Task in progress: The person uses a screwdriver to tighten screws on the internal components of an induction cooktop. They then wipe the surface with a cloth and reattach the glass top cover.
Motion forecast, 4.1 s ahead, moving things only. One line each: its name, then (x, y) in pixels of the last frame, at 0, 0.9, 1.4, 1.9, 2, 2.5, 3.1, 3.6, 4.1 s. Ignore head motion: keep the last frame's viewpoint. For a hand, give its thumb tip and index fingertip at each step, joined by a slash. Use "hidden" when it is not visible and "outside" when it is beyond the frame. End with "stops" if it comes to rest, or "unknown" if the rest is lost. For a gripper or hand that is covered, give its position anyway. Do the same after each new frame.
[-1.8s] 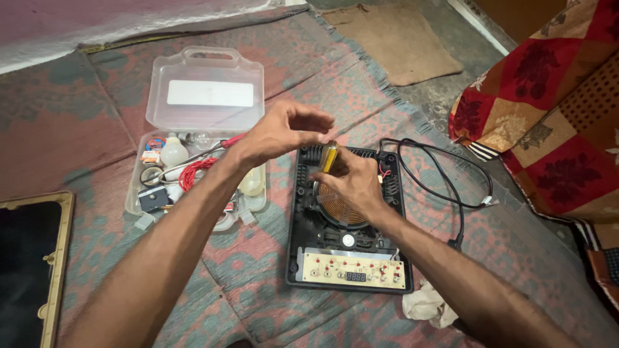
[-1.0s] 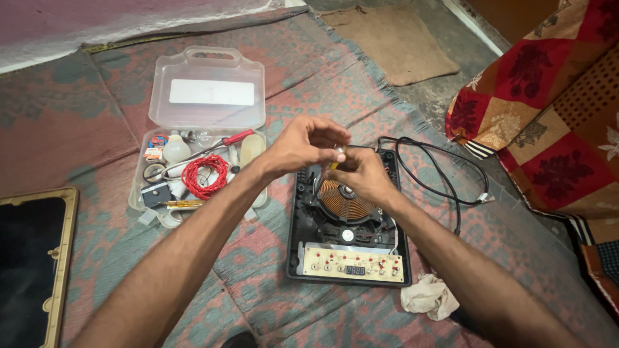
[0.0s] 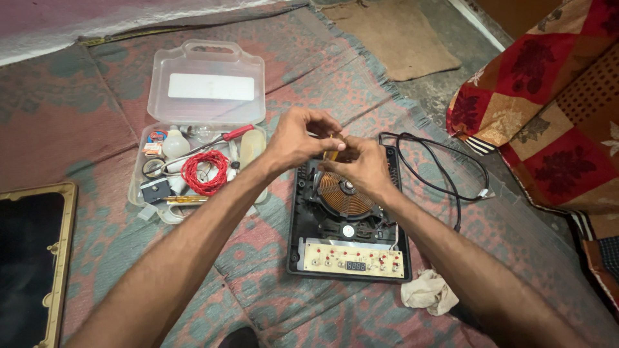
screwdriver with translucent yellow handle: (328, 159) (327, 158) (326, 158) (326, 157) (323, 155) (323, 155) (325, 160) (325, 160) (355, 139)
left hand: (339, 146)/(338, 131) (339, 145)/(345, 134) (344, 149)/(345, 128) (330, 143)/(340, 135) (331, 143)/(343, 131) (336, 150)/(336, 133) (337, 151)/(342, 133) (334, 151)/(342, 135) (356, 136)/(360, 120)
right hand: (324, 167)/(334, 155) (326, 163)/(337, 152) (328, 162)/(332, 148) (327, 162)/(322, 146) (325, 162)/(323, 149) (325, 165)/(323, 150) (325, 169)/(321, 159) (327, 173)/(326, 157) (348, 154)/(346, 140)

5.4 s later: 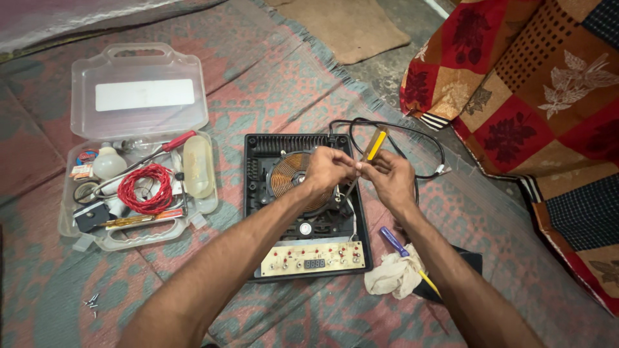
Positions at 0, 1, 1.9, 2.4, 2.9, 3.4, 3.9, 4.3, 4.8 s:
screwdriver with translucent yellow handle: (366, 159) (364, 161) (360, 173) (364, 173) (366, 171) stops
left hand: (357, 170)/(355, 168) (354, 171)/(353, 168) (363, 163)/(373, 149) (380, 168)/(382, 148) (376, 166)/(392, 144) (375, 153)/(381, 141) (384, 157)/(380, 143) (379, 155)/(381, 142) (374, 153)/(380, 139)
right hand: (360, 165)/(363, 159) (356, 168)/(360, 160) (351, 181)/(356, 157) (354, 179)/(368, 164) (357, 182)/(359, 171) (360, 183)/(362, 159) (362, 177)/(373, 166) (360, 181)/(358, 170) (360, 179)/(360, 165)

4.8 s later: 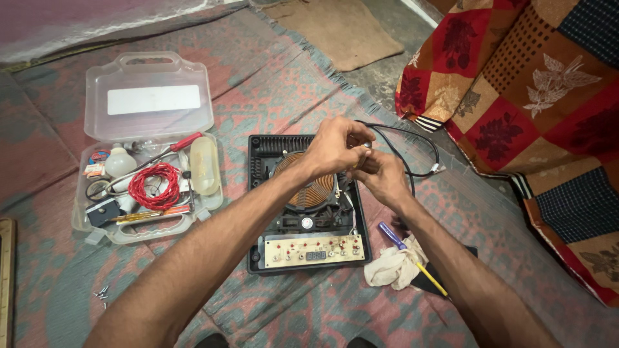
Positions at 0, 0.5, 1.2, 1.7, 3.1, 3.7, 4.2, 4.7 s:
screwdriver with translucent yellow handle: (359, 164) (348, 154) (288, 155) (283, 154) (282, 155) (277, 154) (271, 160) (271, 155)
left hand: (364, 148)/(370, 136) (364, 138)/(366, 123) (304, 139)/(300, 127) (297, 137)/(295, 125) (294, 138)/(293, 126) (289, 142)/(287, 129) (278, 147)/(283, 135) (282, 146)/(279, 129)
right hand: (351, 175)/(352, 162) (343, 163)/(342, 155) (282, 165)/(290, 163) (277, 164)/(280, 158) (277, 165)/(281, 161) (268, 166)/(273, 159) (262, 170)/(266, 159) (264, 169)/(274, 159)

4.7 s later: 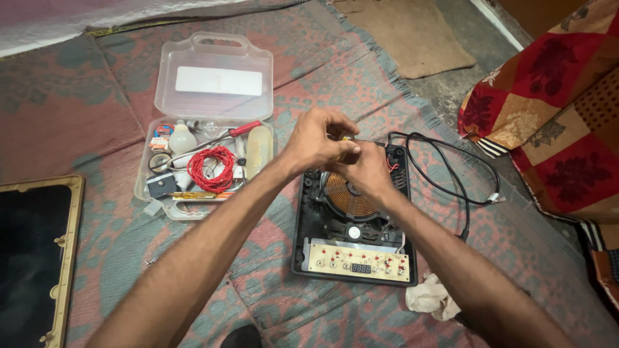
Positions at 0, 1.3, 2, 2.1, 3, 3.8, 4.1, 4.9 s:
screwdriver with translucent yellow handle: (339, 155) (335, 158) (331, 162) (330, 163) (332, 165) (335, 157) (389, 115) (411, 119)
left hand: (354, 148)/(353, 130) (350, 152)/(344, 138) (338, 152)/(339, 134) (336, 154)/(336, 136) (345, 170)/(338, 153) (343, 166)/(343, 149) (333, 122)/(331, 112) (349, 155)/(347, 149)
right hand: (327, 167)/(337, 158) (327, 168)/(334, 152) (320, 174)/(329, 164) (320, 175)/(323, 163) (336, 181)/(335, 176) (332, 172)/(332, 163) (384, 117)/(384, 111) (407, 119)/(410, 115)

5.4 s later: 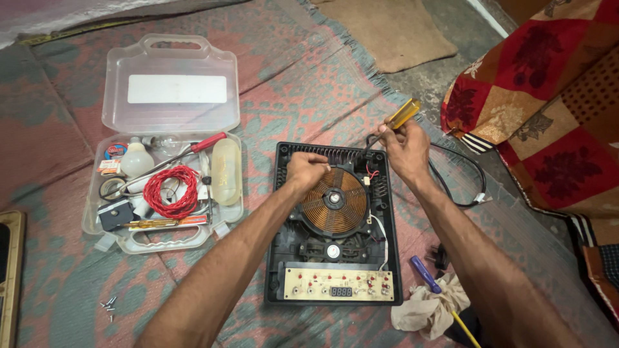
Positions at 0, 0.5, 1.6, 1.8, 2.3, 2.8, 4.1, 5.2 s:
screwdriver with translucent yellow handle: (387, 127) (371, 133) (376, 136) (361, 129) (372, 130) (366, 121) (382, 121) (384, 125)
left hand: (328, 169)/(327, 161) (349, 162)/(352, 150) (358, 154)/(363, 146) (352, 150)/(356, 153) (360, 155)/(359, 151) (353, 149)/(357, 151) (402, 117)/(396, 102) (391, 117)/(400, 104)
right hand: (384, 128)/(387, 122) (361, 130)/(378, 122) (362, 126)/(383, 116) (357, 135)/(372, 99) (357, 121)/(381, 114) (364, 123)/(371, 106) (377, 124)/(390, 105) (372, 136)/(371, 130)

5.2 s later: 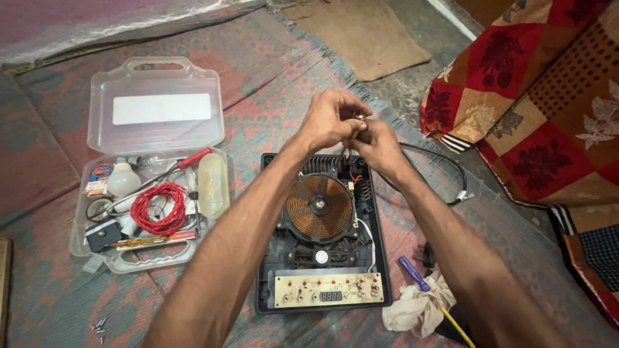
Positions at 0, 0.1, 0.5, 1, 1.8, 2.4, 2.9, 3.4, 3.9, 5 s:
screwdriver with translucent yellow handle: (355, 132) (353, 133) (353, 131) (355, 132) (365, 136) (356, 133) (361, 133) (354, 134) (387, 149) (386, 199)
left hand: (359, 124)/(366, 112) (357, 125)/(365, 112) (355, 127)/(367, 114) (364, 128)/(365, 110) (377, 133)/(381, 114) (369, 134)/(366, 114) (367, 133)/(370, 112) (362, 138)/(363, 120) (333, 177)/(336, 168) (341, 227)/(349, 219)
right hand: (346, 143)/(344, 138) (347, 143)/(348, 140) (344, 139)/(350, 133) (351, 140)/(354, 138) (359, 144)/(362, 141) (352, 144)/(356, 137) (354, 144)/(355, 144) (345, 144)/(350, 140) (377, 156)/(378, 152) (379, 205)/(379, 197)

